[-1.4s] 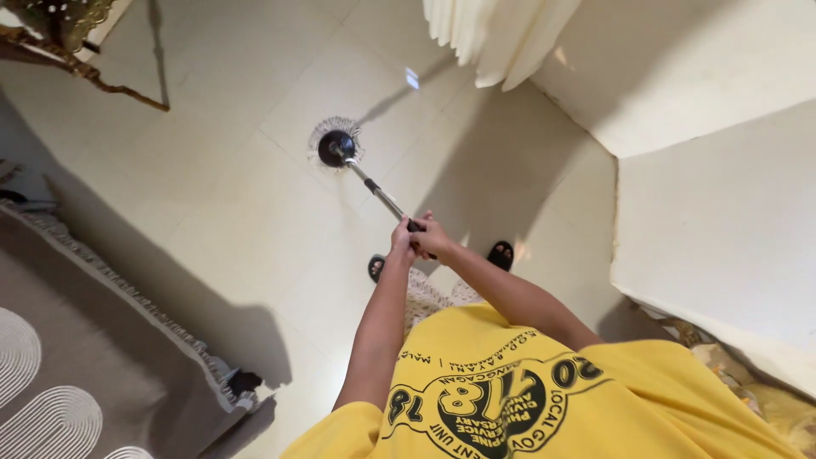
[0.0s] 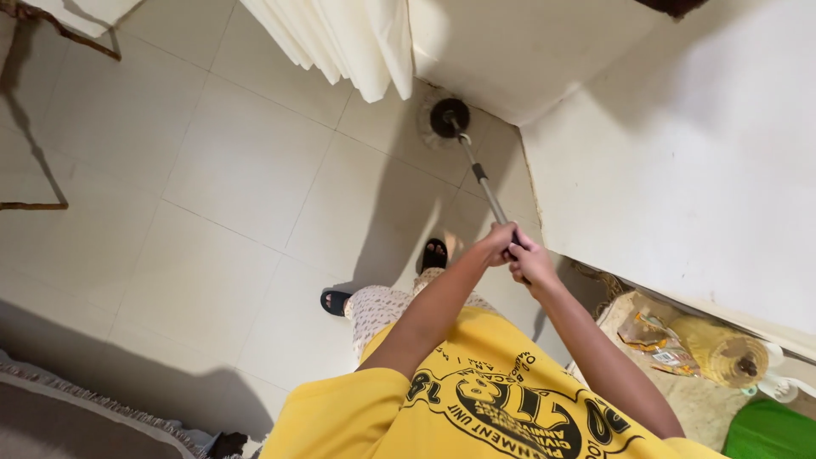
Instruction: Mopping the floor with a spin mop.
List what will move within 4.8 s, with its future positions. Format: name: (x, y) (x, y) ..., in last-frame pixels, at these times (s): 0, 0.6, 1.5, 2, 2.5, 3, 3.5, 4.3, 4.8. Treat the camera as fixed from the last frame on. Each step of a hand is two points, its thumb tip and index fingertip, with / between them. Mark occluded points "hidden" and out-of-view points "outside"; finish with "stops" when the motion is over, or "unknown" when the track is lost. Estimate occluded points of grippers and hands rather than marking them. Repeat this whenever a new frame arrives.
spin mop with a round black head: (478, 171) (494, 181) (363, 89) (454, 146) (576, 232) (621, 324) (584, 289) (584, 418) (574, 375)
left hand: (514, 223)/(516, 234) (515, 229)/(525, 237) (385, 131)/(391, 135) (482, 193)/(465, 190) (594, 285)/(570, 274) (594, 328)/(589, 325) (446, 310)/(445, 297) (408, 381)/(411, 366) (406, 380)/(408, 367)
right hand: (511, 247)/(513, 226) (508, 258)/(514, 232) (381, 148)/(386, 126) (494, 223)/(494, 196) (612, 326)/(616, 302) (670, 437)/(671, 412) (606, 368)/(612, 345) outside outside/(604, 442)

